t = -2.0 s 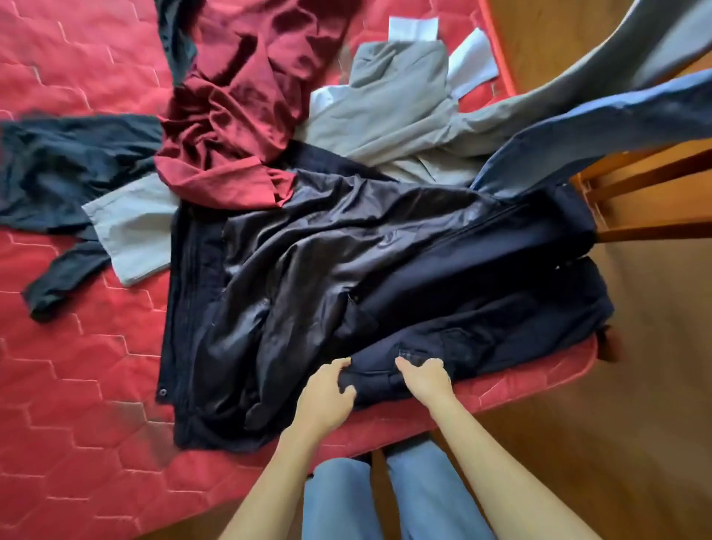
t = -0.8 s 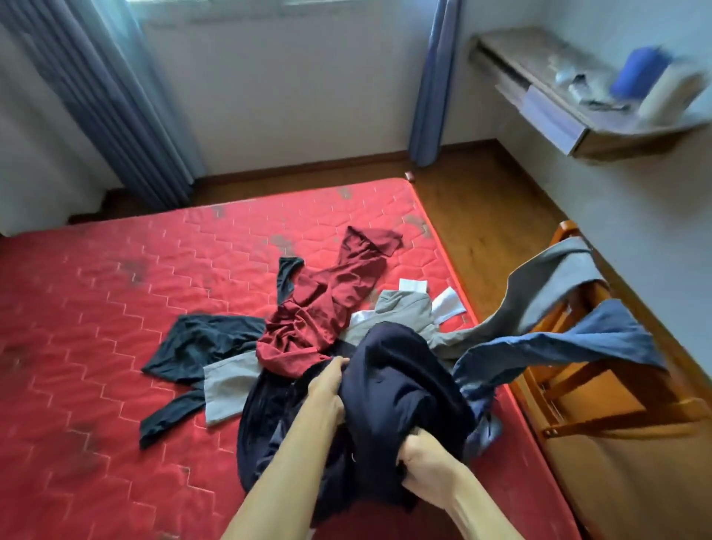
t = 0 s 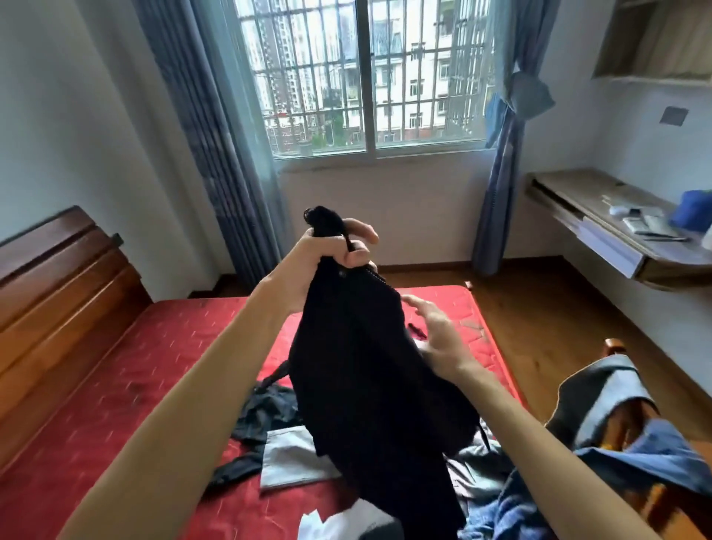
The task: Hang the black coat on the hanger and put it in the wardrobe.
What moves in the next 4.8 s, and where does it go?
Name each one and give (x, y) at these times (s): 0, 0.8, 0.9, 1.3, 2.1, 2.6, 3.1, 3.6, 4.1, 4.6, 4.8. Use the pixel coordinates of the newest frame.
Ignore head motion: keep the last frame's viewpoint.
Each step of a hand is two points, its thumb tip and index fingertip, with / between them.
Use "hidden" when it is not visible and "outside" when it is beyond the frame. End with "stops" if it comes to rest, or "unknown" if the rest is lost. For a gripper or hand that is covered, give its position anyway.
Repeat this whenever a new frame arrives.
black coat: (373, 390) (280, 406) (288, 399) (320, 361) (320, 405) (234, 386) (102, 461) outside hidden hidden hidden
left hand: (350, 266)/(374, 245) (199, 272)/(220, 248) (179, 280)/(201, 252) (191, 273)/(212, 239) (241, 313)/(225, 295) (66, 227)/(39, 217) outside unknown
right hand: (398, 338)/(403, 301) (315, 335)/(318, 336) (326, 302)/(327, 307) (370, 204)/(362, 199) (389, 315)/(380, 303) (295, 324)/(302, 314) (248, 355)/(246, 334) (54, 500)/outside unknown

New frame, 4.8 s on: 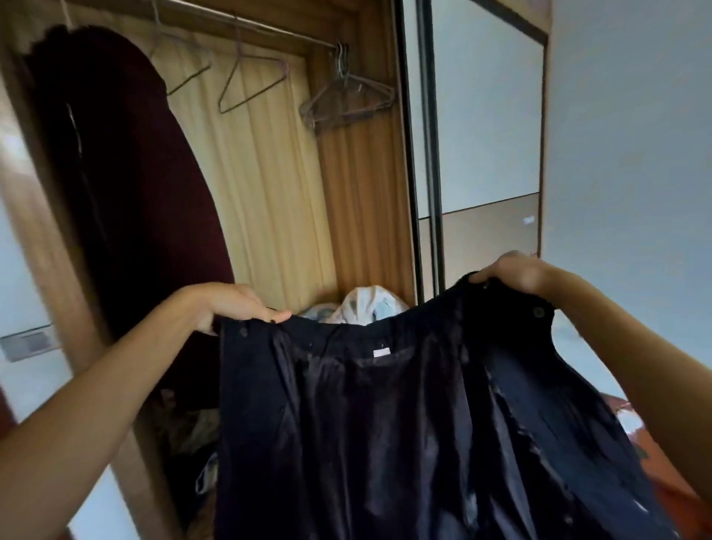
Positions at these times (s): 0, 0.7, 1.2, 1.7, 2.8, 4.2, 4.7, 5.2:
black coat: (400, 434) (291, 313) (275, 252) (249, 231) (298, 317) (487, 440) (558, 419) (564, 410)
blue wire hanger: (178, 61) (178, 61) (178, 61) (178, 61) (289, 212) (591, 386) (593, 395) (590, 402)
left hand: (299, 324)/(269, 342) (250, 182)/(259, 221) (218, 170)/(227, 168) (197, 144)/(213, 145) (262, 211)/(283, 244) (470, 299)/(464, 303) (553, 310)/(548, 313) (578, 329)/(563, 323)
right hand: (476, 278)/(484, 293) (253, 189)/(261, 216) (245, 118)/(225, 147) (186, 32)/(182, 46) (357, 259)/(352, 288) (596, 354)/(589, 364) (583, 363)/(584, 378) (589, 346)/(600, 361)

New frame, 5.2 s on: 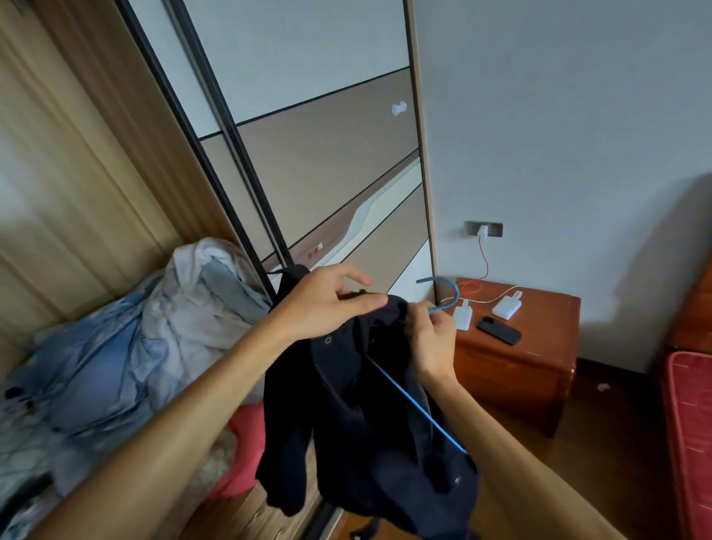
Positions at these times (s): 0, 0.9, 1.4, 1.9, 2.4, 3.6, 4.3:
black coat: (367, 418) (364, 391) (321, 417) (299, 442) (216, 441) outside outside
blue wire hanger: (409, 384) (405, 323) (359, 325) (261, 344) (165, 268) outside outside
left hand: (384, 296)/(374, 284) (365, 282)/(335, 296) (310, 282)/(306, 290) (223, 322)/(193, 355) (172, 289)/(185, 309) outside outside
right hand: (411, 306)/(419, 329) (468, 388)/(469, 388) (430, 392)/(426, 392) (399, 292)/(397, 297) (217, 370)/(215, 322) outside outside

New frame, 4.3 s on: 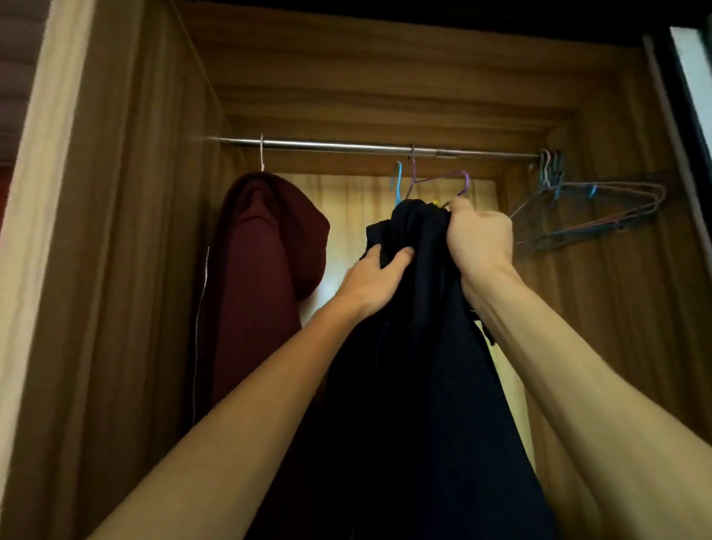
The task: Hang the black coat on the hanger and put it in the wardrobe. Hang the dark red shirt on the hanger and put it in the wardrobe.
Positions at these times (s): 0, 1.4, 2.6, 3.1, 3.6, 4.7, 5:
black coat: (428, 401) (362, 368) hidden hidden hidden hidden hidden
blue wire hanger: (398, 189) (327, 173) hidden hidden hidden hidden hidden
left hand: (413, 243)/(382, 241) (332, 253)/(322, 238) unknown
right hand: (454, 199)/(450, 228) (365, 208)/(377, 205) unknown

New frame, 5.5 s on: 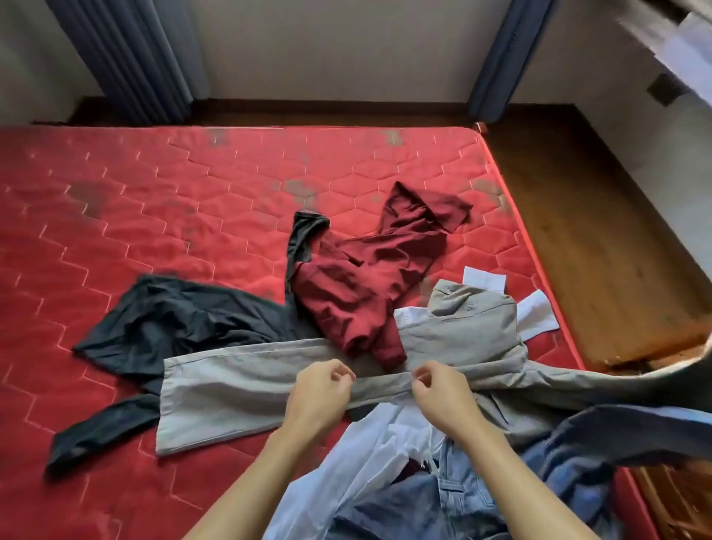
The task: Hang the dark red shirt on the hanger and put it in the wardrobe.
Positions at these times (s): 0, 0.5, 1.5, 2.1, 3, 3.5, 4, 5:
dark red shirt: (373, 273) (373, 273) outside hidden hidden hidden hidden hidden
left hand: (346, 378)/(358, 383) (351, 360)/(357, 349) (267, 210)/(375, 157) unknown
right hand: (418, 384)/(413, 376) (392, 356)/(405, 348) unknown

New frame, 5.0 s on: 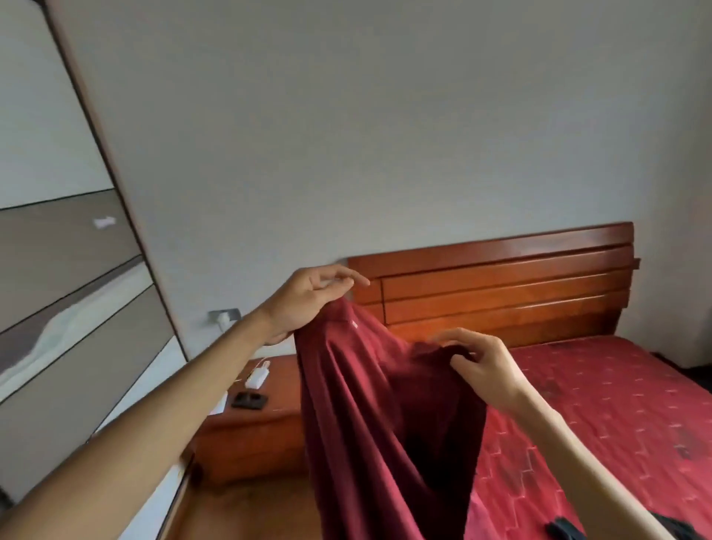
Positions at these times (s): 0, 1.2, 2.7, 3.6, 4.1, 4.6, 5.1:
dark red shirt: (389, 429) outside outside outside hidden hidden outside
left hand: (352, 284)/(367, 288) outside outside unknown
right hand: (463, 367)/(428, 344) outside outside unknown

